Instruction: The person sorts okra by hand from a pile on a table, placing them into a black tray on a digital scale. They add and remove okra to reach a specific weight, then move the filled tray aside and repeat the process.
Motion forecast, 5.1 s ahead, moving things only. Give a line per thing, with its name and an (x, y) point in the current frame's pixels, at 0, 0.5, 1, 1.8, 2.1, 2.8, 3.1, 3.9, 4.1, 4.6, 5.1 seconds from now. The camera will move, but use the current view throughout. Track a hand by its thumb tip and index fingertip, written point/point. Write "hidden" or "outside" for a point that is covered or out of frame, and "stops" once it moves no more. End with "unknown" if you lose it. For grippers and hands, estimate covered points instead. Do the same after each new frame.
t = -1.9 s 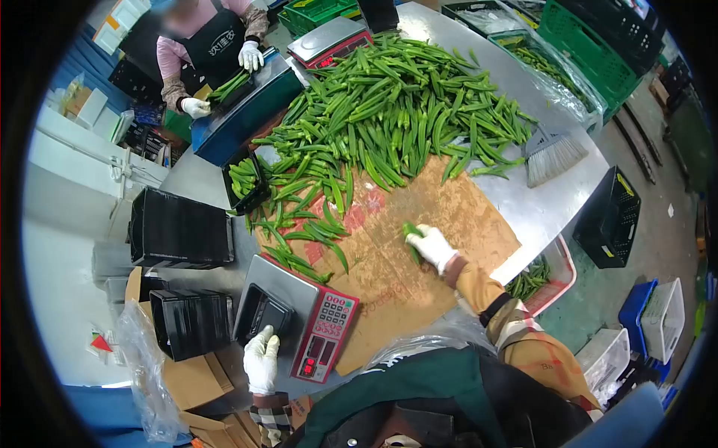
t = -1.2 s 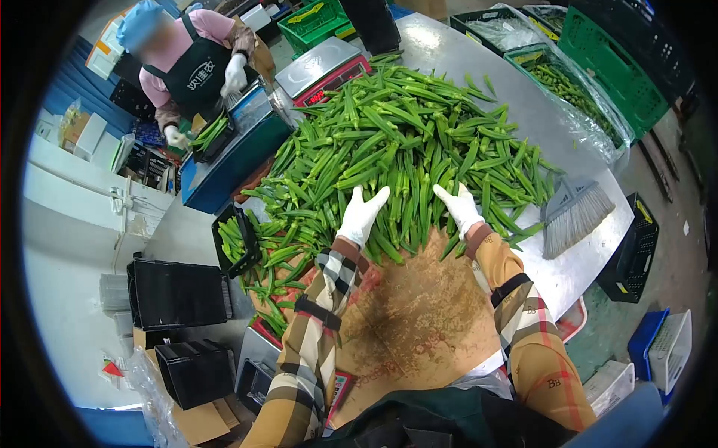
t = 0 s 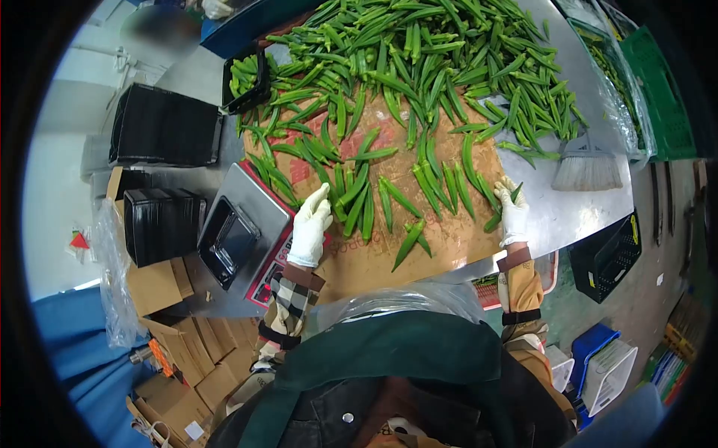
bunch of okra: (357, 208) (357, 208) (361, 204) (342, 194) (379, 186) (457, 247) (340, 181) (348, 224) (282, 228) (228, 239) (228, 239)
handful of okra: (412, 241) (412, 241) (407, 241) (506, 206) (497, 199) (493, 188) (526, 208) (351, 236) (274, 244) hidden hidden
left hand: (326, 203)/(326, 188) (324, 188)/(326, 177) (360, 212)/(351, 196) (362, 220)/(345, 204) (390, 206)/(372, 193) (460, 282)/(455, 255) (356, 203)/(339, 193) (312, 234)/(334, 210) (236, 242)/(250, 211) (168, 253)/(176, 238) (178, 276)/(182, 265)
right hand: (501, 190)/(504, 178) (493, 210)/(502, 201) (401, 240)/(421, 230) (498, 209)/(512, 204) (487, 206)/(503, 195) (485, 199)/(490, 173) (521, 207)/(515, 195) (359, 218)/(346, 211) (270, 229)/(261, 216) (251, 239)/(249, 237) (392, 240)/(390, 242)

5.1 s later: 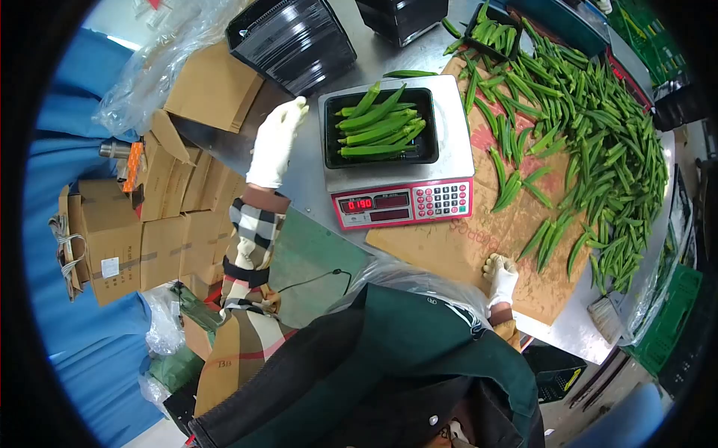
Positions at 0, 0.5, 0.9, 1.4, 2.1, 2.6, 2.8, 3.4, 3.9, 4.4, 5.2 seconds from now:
black plastic tray: (379, 128) (379, 128) (391, 141) (482, 27) (491, 19) stops
black plastic tray: hidden hidden hidden hidden hidden outside (384, 107) (381, 127) stops
bunch of okra: (378, 125) (398, 137) (392, 139) (480, 26) (491, 19) stops
bunch of okra: hidden hidden hidden hidden hidden hidden hidden (526, 198) (506, 183) (514, 206) (547, 169)
handful of okra: hidden hidden hidden hidden hidden hidden hidden (559, 230) (583, 248) (554, 230) (559, 248)
left hand: (295, 108)/(303, 101) (380, 138)/(391, 112) (351, 147)/(352, 143) (470, 46)/(461, 47) (262, 32)/(253, 29) (222, 8)/(221, 2) (362, 110)/(362, 103) (522, 170)/(515, 166) (508, 187)/(504, 168) (515, 217)/(513, 199) (549, 180)/(550, 164)
right hand: (497, 256)/(492, 255) (497, 256)/(492, 257) (497, 256)/(493, 257) (495, 258)/(491, 259) (496, 255)/(491, 258) (497, 255)/(491, 259) (496, 256)/(492, 258) (562, 228)/(566, 230) (576, 254)/(584, 256) (542, 237)/(570, 239) (553, 252)/(559, 241)

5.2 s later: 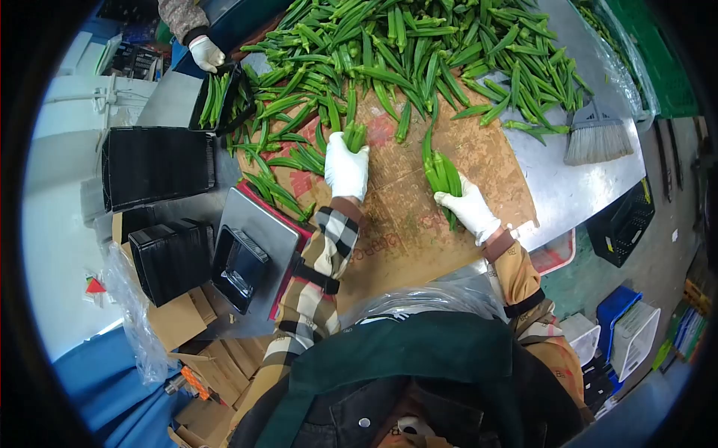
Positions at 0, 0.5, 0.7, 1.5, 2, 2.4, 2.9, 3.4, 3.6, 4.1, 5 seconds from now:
black plastic tray: (239, 268) (239, 268) (239, 268) (239, 268) (239, 268) (239, 268) (239, 268) (239, 268) (239, 268) (236, 258) (213, 79)
bunch of okra: (355, 138) (336, 143) (319, 111) (282, 139) (337, 192) (326, 215) (234, 269) (238, 273) (238, 273) (236, 262) (213, 80)
handful of okra: (442, 179) (432, 191) (434, 202) (422, 161) (400, 168) (331, 215) hidden hidden hidden hidden hidden
left hand: (363, 145)/(346, 136) (354, 158)/(344, 152) (330, 119)/(315, 114) (300, 145)/(292, 138) (348, 203)/(349, 186) (311, 249)/(292, 209) (213, 287)/(208, 265) (198, 318)/(202, 308) (209, 311)/(212, 300) (229, 288)/(236, 287) (142, 219)/(133, 217)
right hand: (436, 194)/(438, 171) (431, 197)/(420, 185) (439, 208)/(424, 197) (427, 183)/(431, 154) (395, 192)/(400, 169) (326, 244)/(332, 207) (232, 313)/(237, 283) (389, 238)/(386, 230) (385, 239)/(383, 232) (383, 242)/(382, 235) (391, 239)/(388, 231)

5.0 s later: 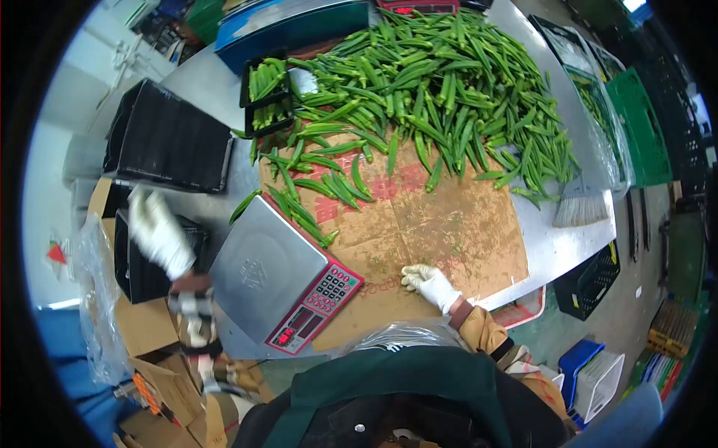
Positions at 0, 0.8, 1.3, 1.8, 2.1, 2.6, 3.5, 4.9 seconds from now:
black plastic tray: hidden hidden (230, 263) (263, 287) stops
okra pod: (433, 175) (433, 175) (435, 172) (466, 209) hidden hidden hidden hidden
left hand: (155, 194)/(143, 188) (131, 277)/(127, 270) (232, 307)/(231, 297) (247, 275)/(247, 261) (282, 182)/(283, 171) (460, 125)/(450, 103) (463, 172)/(452, 153) (413, 254)/(414, 237)
right hand: (407, 277)/(403, 269) (419, 237)/(418, 231) (424, 184)/(435, 184) (466, 219)/(471, 207) (548, 282)/(555, 272) (567, 138)/(581, 138) (469, 188)/(476, 148) (490, 270)/(488, 255)

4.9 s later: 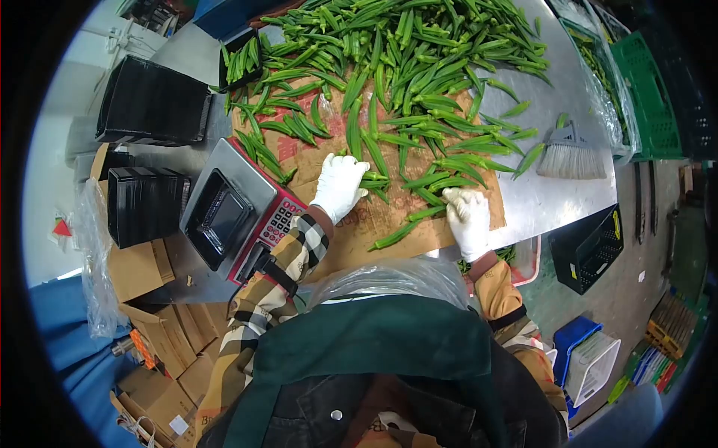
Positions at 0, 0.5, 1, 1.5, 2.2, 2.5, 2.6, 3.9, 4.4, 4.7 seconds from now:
bunch of okra: (375, 183) (403, 231) (357, 203) (372, 195) (353, 183) (340, 196) (344, 200) (216, 219) stops
handful of okra: (433, 197) (435, 196) (423, 200) (444, 184) (410, 180) (460, 182) (460, 185) hidden hidden hidden
left hand: (365, 188)/(365, 169) (402, 244)/(400, 224) (352, 208)/(352, 197) (358, 194)/(361, 185) (367, 178)/(361, 166) (348, 195)/(357, 182) (351, 198)/(361, 184) (159, 203)/(184, 194) (165, 263)/(179, 255) (182, 255)/(191, 249)
right hand: (451, 209)/(446, 191) (446, 207)/(448, 191) (428, 215)/(431, 197) (442, 198)/(447, 178) (428, 175)/(419, 160) (455, 192)/(472, 178) (454, 195)/(473, 179) (209, 237)/(225, 219) (378, 212)/(377, 208) (376, 212)/(375, 208)

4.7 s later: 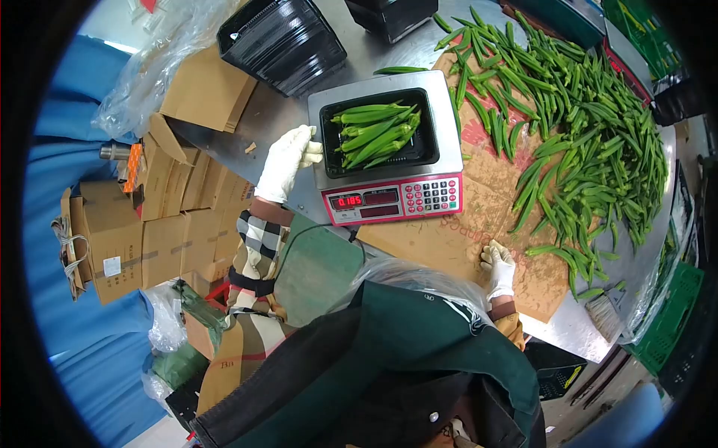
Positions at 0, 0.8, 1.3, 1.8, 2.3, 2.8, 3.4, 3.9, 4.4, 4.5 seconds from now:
black plastic tray: (379, 132) (438, 68) (486, 35) stops
black plastic tray: hidden hidden hidden hidden (329, 25) (400, 128) (451, 149) stops
bunch of okra: (377, 134) (432, 69) (483, 34) stops
handful of okra: hidden hidden hidden hidden (522, 213) (547, 221) (552, 276) (576, 283) (579, 256) (583, 231)
left hand: (306, 131)/(315, 133) (398, 74)/(402, 84) (471, 28)/(462, 21) (245, 28)/(246, 24) (301, 67)/(299, 60) (359, 153)/(361, 142) (453, 178)/(462, 166) (503, 162)/(511, 137) (529, 179)/(534, 160) (549, 188)/(547, 169)
right hand: (493, 246)/(491, 241) (492, 246)/(489, 242) (489, 245)/(485, 243) (505, 235)/(508, 233) (527, 224)/(526, 225) (534, 244)/(532, 232) (546, 292)/(544, 274) (573, 288)/(583, 284) (575, 267)/(584, 260) (582, 244)/(593, 232)

